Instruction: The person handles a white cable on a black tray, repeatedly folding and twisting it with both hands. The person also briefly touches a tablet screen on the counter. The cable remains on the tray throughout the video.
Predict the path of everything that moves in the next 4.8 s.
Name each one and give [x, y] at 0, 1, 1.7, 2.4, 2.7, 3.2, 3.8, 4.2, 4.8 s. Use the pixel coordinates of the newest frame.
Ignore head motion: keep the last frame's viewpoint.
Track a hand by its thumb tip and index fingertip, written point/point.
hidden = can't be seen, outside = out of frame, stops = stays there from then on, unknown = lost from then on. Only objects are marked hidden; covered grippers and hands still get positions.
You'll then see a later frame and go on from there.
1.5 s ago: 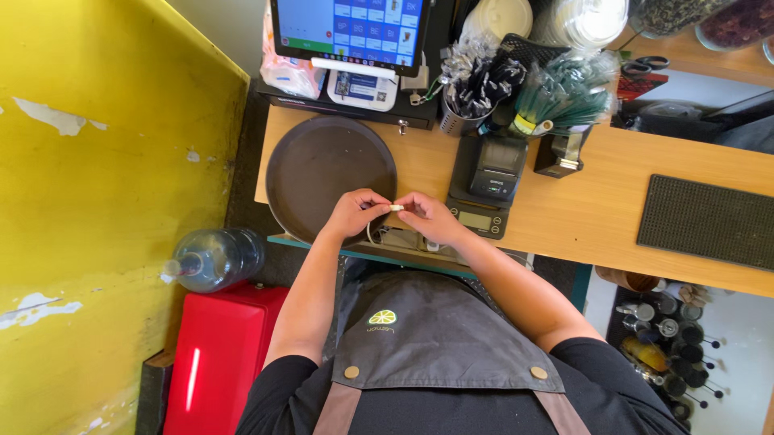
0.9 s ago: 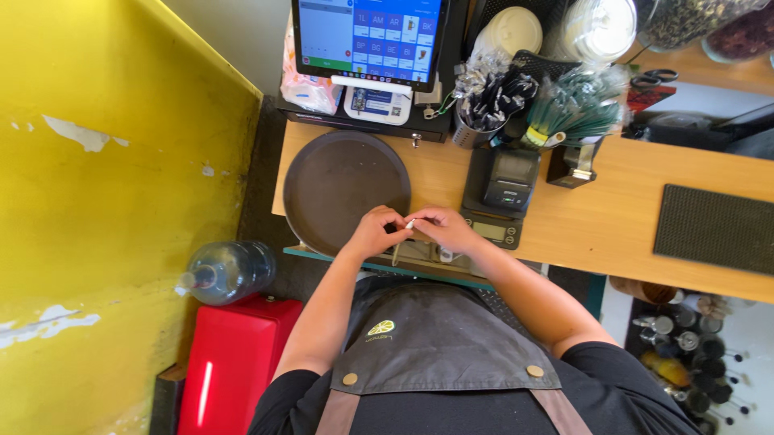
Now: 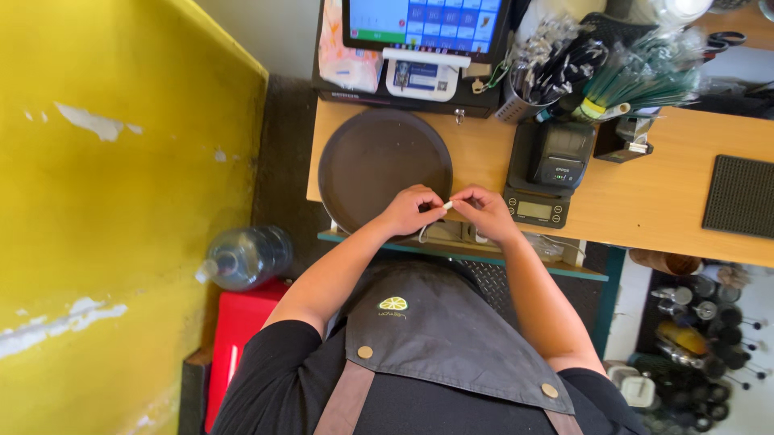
right hand: [456, 205]/[453, 201] [454, 206]/[453, 208] [450, 212]/[448, 209] [452, 211]/[447, 208] [453, 213]/[451, 210] [451, 214]/[452, 214] [454, 213]/[446, 213] [453, 219]/[448, 212] [448, 220]/[445, 210]

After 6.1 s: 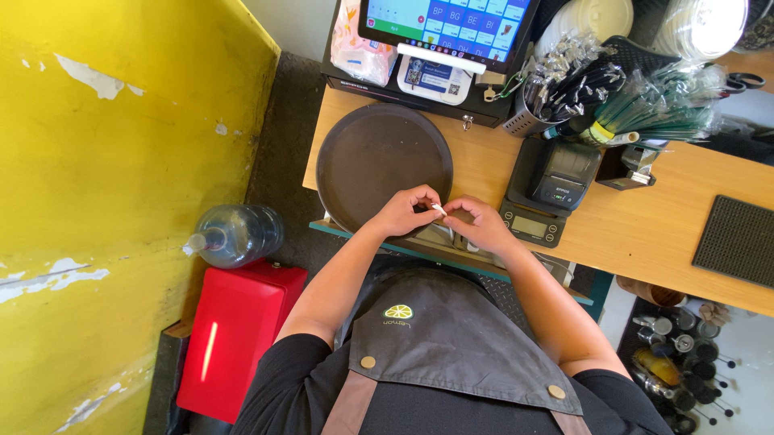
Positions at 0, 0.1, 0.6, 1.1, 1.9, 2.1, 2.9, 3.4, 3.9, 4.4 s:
white charging cable: [440, 210] [441, 210] [439, 207] [441, 214] [440, 213] [438, 214] [434, 214] [437, 219] [442, 228] [434, 218]
right hand: [447, 221]/[446, 212] [449, 220]/[447, 214] [447, 222]/[447, 218] [448, 221]/[449, 219] [448, 221]/[444, 225] [446, 224]/[444, 226] [444, 226]/[446, 224] [445, 228]/[447, 225] stops

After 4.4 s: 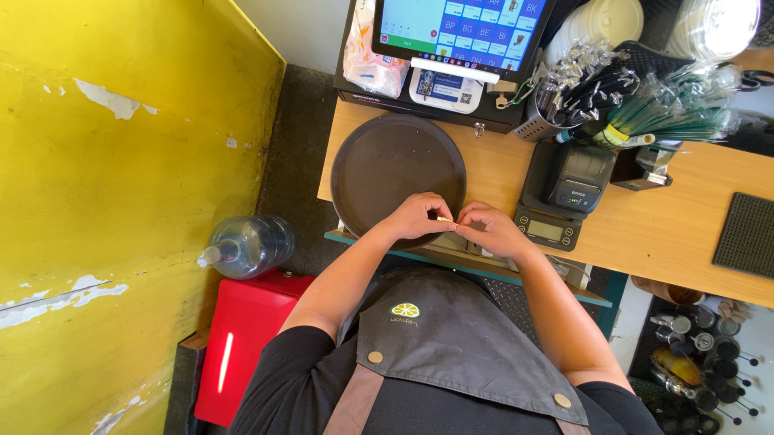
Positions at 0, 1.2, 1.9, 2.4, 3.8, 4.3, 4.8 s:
white charging cable: [447, 220] [472, 224] [473, 222] [471, 221] [457, 209] stops
left hand: [452, 228]/[446, 222] [461, 219]/[460, 215] [463, 217]/[462, 213] [462, 219]/[462, 215] [454, 207]/[454, 207] [453, 207]/[453, 201] [453, 210]/[451, 207]
right hand: [459, 232]/[463, 232] [559, 60]/[587, 9] [492, 82]/[502, 44] [478, 97]/[483, 61] [463, 218]/[465, 218] [460, 221]/[463, 221] [458, 224]/[460, 220]

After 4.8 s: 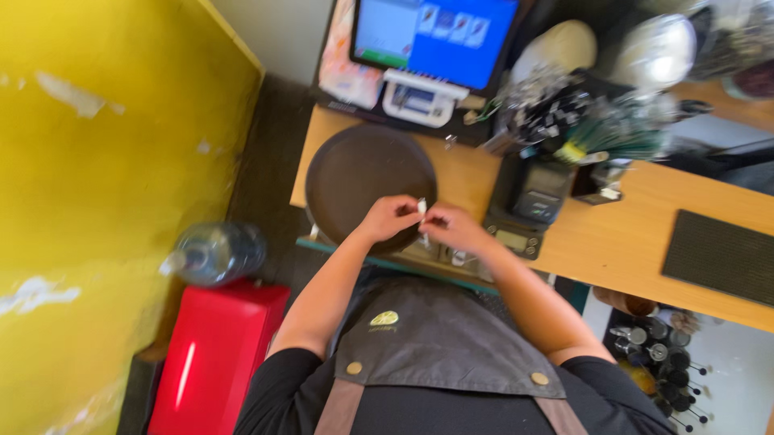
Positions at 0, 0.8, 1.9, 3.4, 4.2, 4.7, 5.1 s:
left hand: [419, 217]/[417, 214] [418, 217]/[419, 214] [417, 212]/[421, 208] [419, 208]/[432, 207] [426, 206]/[439, 208] [425, 206]/[436, 208] [416, 203]/[427, 199]
right hand: [423, 230]/[426, 227] [423, 222]/[423, 222] [426, 221]/[430, 222] [437, 214]/[439, 223] [442, 219]/[442, 217] [438, 217]/[438, 218] [435, 219]/[436, 221]

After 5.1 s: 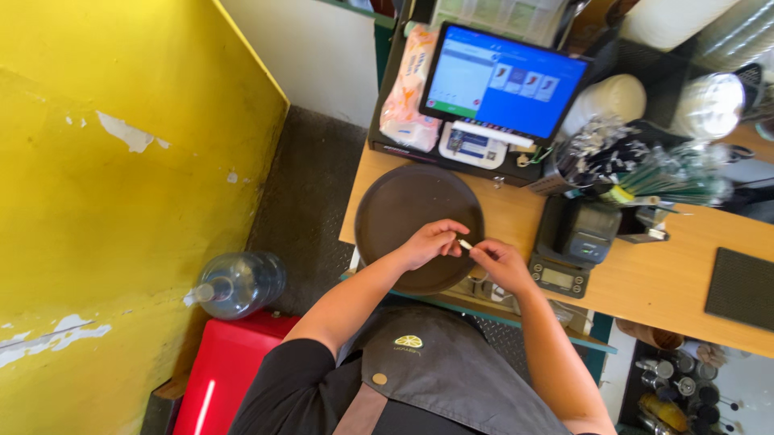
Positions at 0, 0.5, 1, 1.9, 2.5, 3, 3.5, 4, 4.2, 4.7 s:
white charging cable: [466, 245] [469, 234] [462, 232] [488, 251] [488, 245] [482, 243] stops
left hand: [454, 236]/[466, 233] [459, 227]/[460, 225] [451, 221]/[452, 222] [482, 249]/[484, 245] [482, 245]/[485, 241] [476, 240]/[476, 239] [475, 245]/[475, 244] stops
right hand: [473, 253]/[473, 256] [474, 242]/[475, 243] [470, 245]/[469, 242] [493, 248]/[495, 249] [490, 252]/[490, 250] [485, 252]/[483, 245] [485, 250]/[480, 248] stops

